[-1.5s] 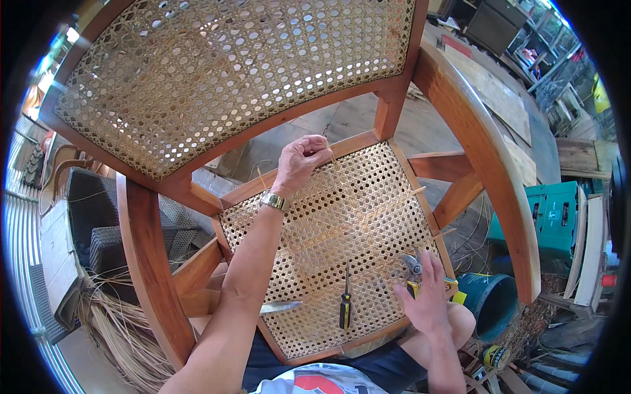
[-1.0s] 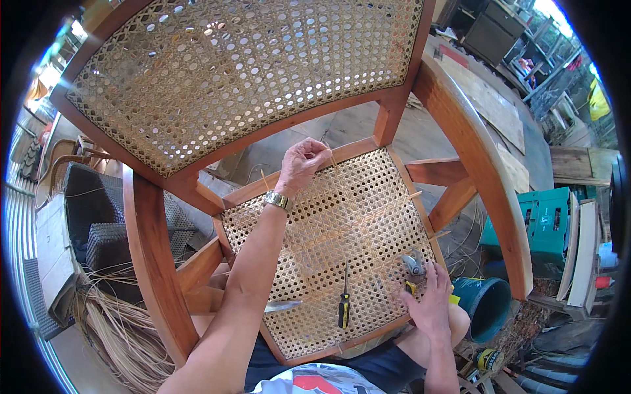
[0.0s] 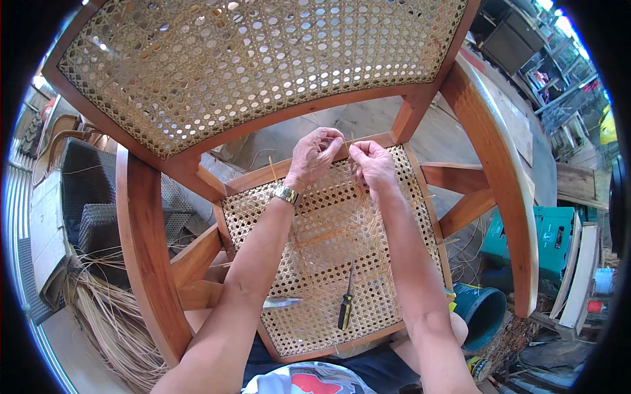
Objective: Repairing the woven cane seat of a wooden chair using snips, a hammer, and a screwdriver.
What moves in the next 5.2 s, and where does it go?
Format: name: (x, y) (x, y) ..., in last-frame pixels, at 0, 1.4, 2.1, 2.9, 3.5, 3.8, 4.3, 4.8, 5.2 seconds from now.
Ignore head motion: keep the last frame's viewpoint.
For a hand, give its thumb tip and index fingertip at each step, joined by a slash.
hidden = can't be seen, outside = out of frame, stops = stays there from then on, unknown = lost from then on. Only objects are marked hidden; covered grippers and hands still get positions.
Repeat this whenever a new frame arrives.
thin cane strand: (347, 145) (353, 161) stops
left hand: (341, 140)/(339, 137) (342, 148)/(340, 145) (343, 154)/(342, 151) (344, 158)/(343, 155) (343, 158)/(343, 156) (343, 160)/(344, 157) (341, 160)/(343, 155) (342, 162)/(344, 155) (343, 167)/(345, 161)
right hand: (351, 149)/(350, 150) (357, 170)/(361, 173) (354, 171)/(360, 176) (358, 166)/(363, 171) (356, 167)/(360, 171) (356, 170)/(361, 177) (349, 169)/(361, 171) (349, 168)/(359, 172) (348, 169)/(359, 167)

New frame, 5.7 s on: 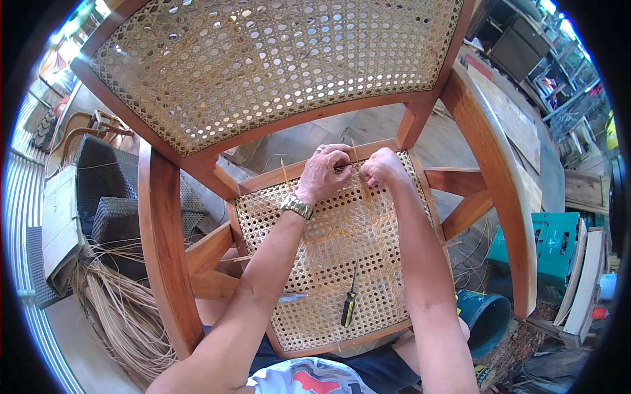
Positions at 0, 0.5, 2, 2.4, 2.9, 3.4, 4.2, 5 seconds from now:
black and yellow screwdriver: (350, 298) (350, 298) (350, 298) (350, 298) (350, 298) (350, 298) (350, 298) (389, 240)
thin cane strand: (357, 167) (357, 163) (352, 158) (353, 158) (354, 153) (355, 158) (352, 142) (343, 148)
left hand: (347, 171)/(347, 161) (351, 165)/(351, 159) (344, 146)/(337, 149) (350, 156)/(344, 155) (348, 151)/(339, 151) (347, 150)/(340, 151) (344, 141)/(339, 136) (338, 151)/(332, 153)
right hand: (363, 175)/(366, 175) (362, 166)/(366, 166) (357, 170)/(364, 170) (352, 162)/(368, 166) (359, 162)/(371, 166) (361, 166)/(372, 166) (353, 295)/(359, 288) (381, 248)/(386, 241)

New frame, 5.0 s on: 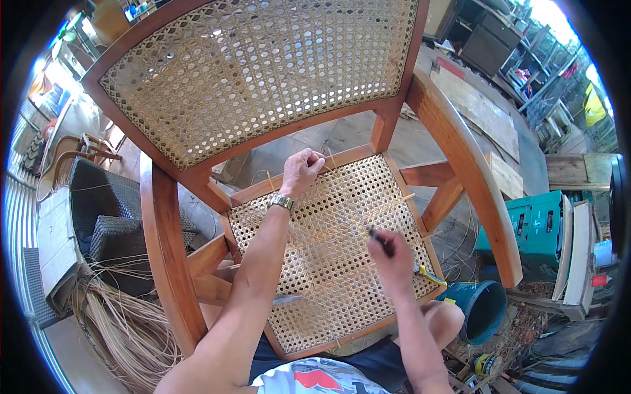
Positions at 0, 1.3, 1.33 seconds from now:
left hand: (322, 161)/(317, 164) (350, 173)/(344, 151) (358, 176)/(351, 149)
right hand: (369, 244)/(373, 238) (340, 154)/(346, 137) (344, 153)/(350, 137)

